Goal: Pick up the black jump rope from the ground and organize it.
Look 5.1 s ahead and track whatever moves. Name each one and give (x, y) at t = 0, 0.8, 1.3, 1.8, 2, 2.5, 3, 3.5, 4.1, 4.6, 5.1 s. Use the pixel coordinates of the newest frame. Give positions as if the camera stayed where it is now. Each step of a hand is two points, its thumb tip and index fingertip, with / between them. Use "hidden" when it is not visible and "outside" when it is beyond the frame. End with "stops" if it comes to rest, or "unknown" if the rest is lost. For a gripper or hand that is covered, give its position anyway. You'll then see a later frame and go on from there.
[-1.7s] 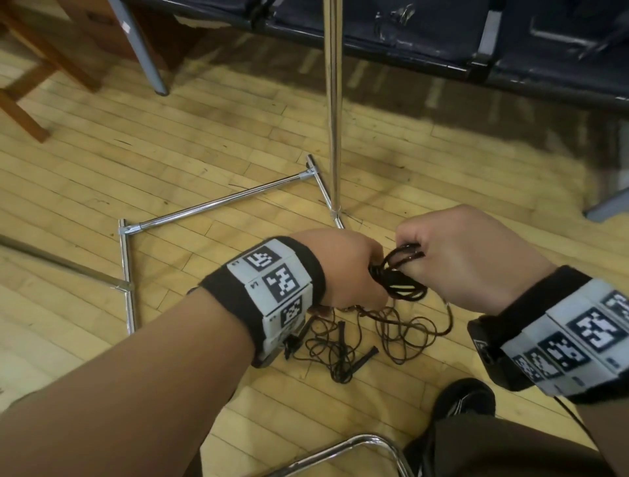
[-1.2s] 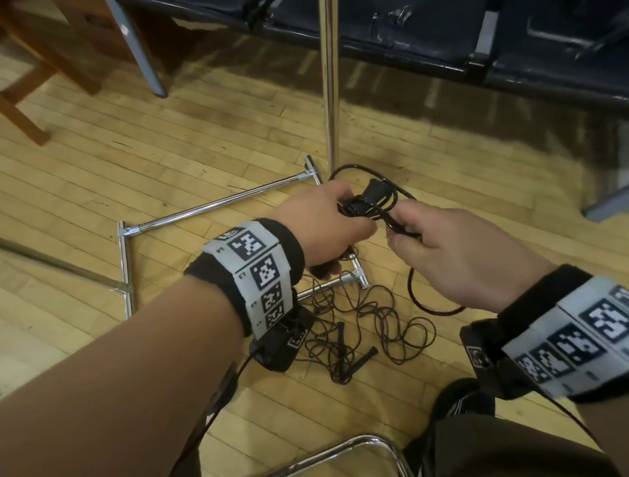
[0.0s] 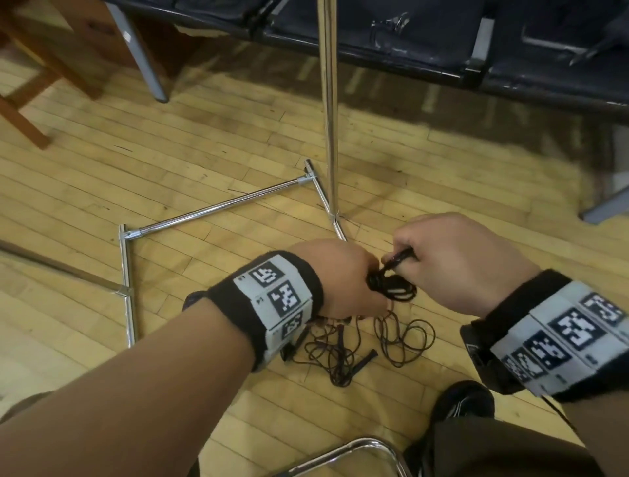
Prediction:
thick black jump rope: (389, 283) (351, 200) (360, 205) (374, 200) (381, 207) (395, 284) (355, 204) (355, 252) (397, 273) (397, 284) (393, 272)
left hand: (386, 297)/(373, 286) (367, 199)/(352, 207) (368, 208)/(359, 210) (393, 198)/(382, 213) (404, 209)/(389, 219) (413, 302)/(395, 282) (378, 211)/(366, 207) (395, 235)/(392, 226) (416, 300)/(397, 295) (404, 302)/(378, 291) (401, 288)/(391, 273)
right hand: (387, 255)/(401, 270) (390, 227)/(365, 199) (392, 228)/(385, 210) (376, 242)/(369, 241) (379, 242)/(365, 250) (394, 245)/(394, 253) (384, 229)/(387, 255) (379, 245)/(387, 277) (399, 284)/(394, 290) (412, 257)/(394, 262) (402, 252)/(393, 255)

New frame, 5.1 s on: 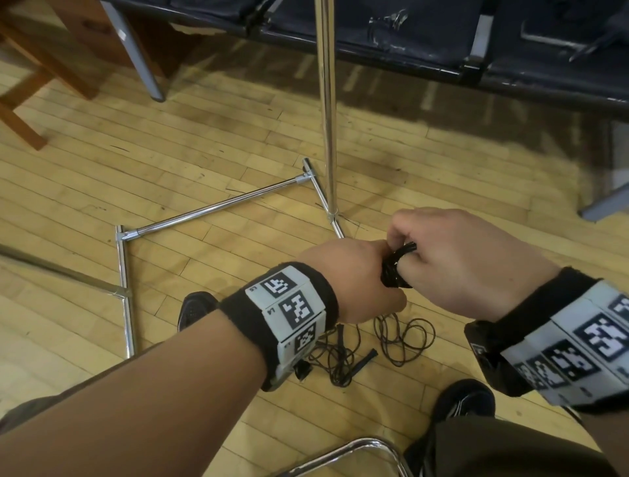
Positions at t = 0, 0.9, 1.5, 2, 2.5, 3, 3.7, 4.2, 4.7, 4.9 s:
thick black jump rope: (393, 272) (367, 229) (368, 228) (371, 223) (365, 256) (362, 258) (368, 258) (370, 255) (368, 249) (368, 254)
left hand: (401, 288)/(391, 273) (391, 248)/(385, 232) (390, 248)/(383, 233) (389, 248)/(382, 230) (409, 216)/(397, 216) (405, 231)/(399, 221) (407, 219)/(409, 225) (405, 206)/(409, 226) (401, 197)/(409, 219) (416, 184)/(414, 220)
right hand: (402, 252)/(393, 255) (390, 226)/(386, 222) (386, 232)/(389, 229) (391, 222)/(396, 225) (403, 216)/(402, 226) (411, 202)/(397, 203) (415, 200)/(407, 206) (416, 202)/(409, 199) (415, 204)/(400, 195) (411, 209)/(398, 196)

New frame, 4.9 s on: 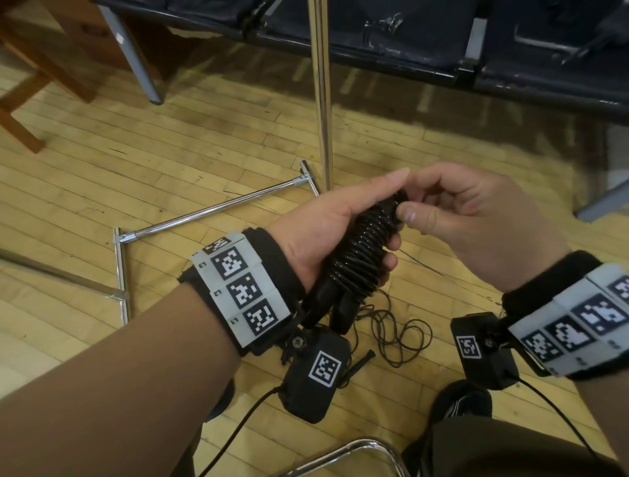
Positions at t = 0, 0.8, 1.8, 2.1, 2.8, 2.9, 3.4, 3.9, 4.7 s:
thick black jump rope: (362, 256) (362, 256) (361, 261) (365, 260) (360, 264) (363, 267) (364, 272) (373, 266) (411, 239)
left hand: (408, 187)/(406, 222) (409, 195)/(411, 217) (402, 196)/(390, 200) (405, 193)/(395, 203) (402, 204)/(390, 202) (408, 199)/(395, 205) (406, 213)/(396, 209) (406, 200)/(397, 204) (392, 203)/(399, 190)
right hand: (403, 212)/(391, 199) (407, 219)/(389, 185) (404, 219)/(385, 187) (403, 213)/(387, 190) (397, 227)/(381, 196) (399, 228)/(381, 200) (397, 233)/(382, 203) (402, 225)/(384, 203) (401, 202)/(392, 186)

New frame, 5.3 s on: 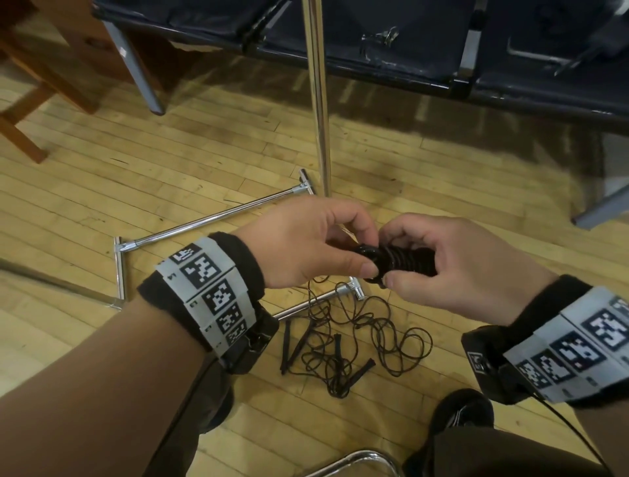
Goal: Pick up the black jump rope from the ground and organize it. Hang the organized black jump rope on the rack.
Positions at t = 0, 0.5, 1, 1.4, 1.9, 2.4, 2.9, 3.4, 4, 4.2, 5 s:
thick black jump rope: (403, 261) (393, 247) (396, 245) (400, 247) (396, 246) (394, 261) (393, 274) (384, 267) (347, 256) (348, 236) outside
left hand: (384, 272)/(381, 248) (357, 235)/(362, 227) (354, 251)/(369, 222) (350, 240)/(366, 217) (354, 229)/(367, 215) (349, 247)/(353, 241) (334, 252)/(329, 252) (341, 216)/(333, 210) (357, 182)/(356, 166) (308, 59)/(302, 27) unknown
right hand: (385, 279)/(373, 251) (374, 269)/(373, 239) (375, 270)/(374, 234) (382, 273)/(379, 242) (377, 273)/(371, 239) (371, 284)/(363, 254) (368, 300)/(358, 265) (356, 290)/(357, 250) (362, 210)/(345, 206) (327, 100)/(298, 122) unknown

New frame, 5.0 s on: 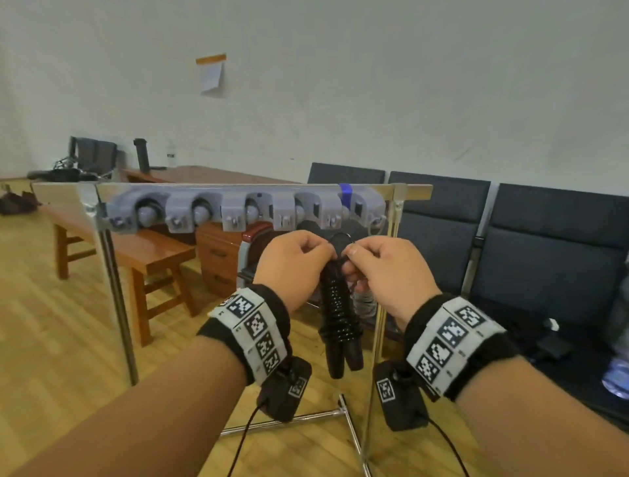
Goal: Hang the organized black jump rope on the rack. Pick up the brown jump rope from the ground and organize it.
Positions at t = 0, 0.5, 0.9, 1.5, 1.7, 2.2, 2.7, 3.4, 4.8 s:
thick black jump rope: (338, 313) (344, 296) (321, 287) (321, 287) hidden hidden hidden hidden hidden
brown jump rope: outside outside outside outside outside outside outside (408, 473) outside
left hand: (331, 246)/(336, 250) (325, 230)/(328, 244) (325, 246)/(314, 248) outside outside outside outside (390, 436)/(395, 440) (419, 453)/(414, 466)
right hand: (351, 246)/(341, 259) (343, 229)/(334, 238) (348, 264)/(343, 272) (396, 449)/(401, 462) outside outside outside outside outside

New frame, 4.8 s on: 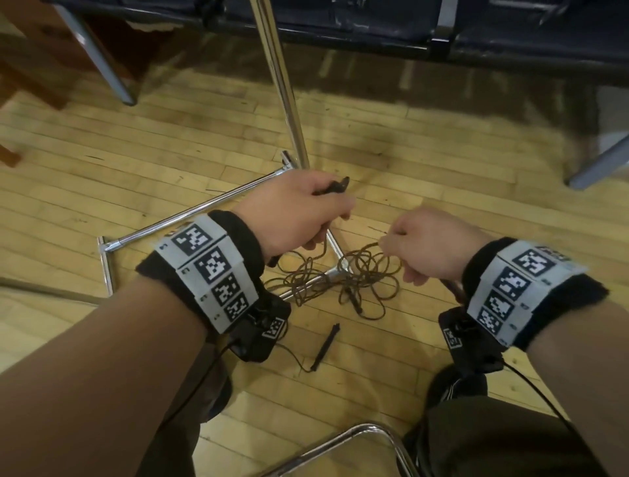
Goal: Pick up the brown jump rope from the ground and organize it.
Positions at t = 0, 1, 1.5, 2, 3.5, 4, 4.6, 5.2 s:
brown jump rope: (349, 261) (339, 259) (342, 178) (356, 247) (360, 245) (337, 177) (361, 238) (346, 168)
thin black jump rope: (334, 300) (345, 307) stops
left hand: (353, 198)/(346, 218) (350, 187)/(348, 207) (257, 100)/(255, 122) (357, 223)/(360, 224) (361, 202)/(362, 213) (270, 127)/(275, 138) (358, 197)/(353, 212) (284, 134)/(286, 149)
right hand: (380, 238)/(385, 255) (332, 234)/(332, 253) (391, 225)/(407, 253) (358, 214)/(350, 239) (362, 219)/(362, 233) (396, 224)/(403, 241) (368, 213)/(367, 219) (384, 207)/(393, 237)

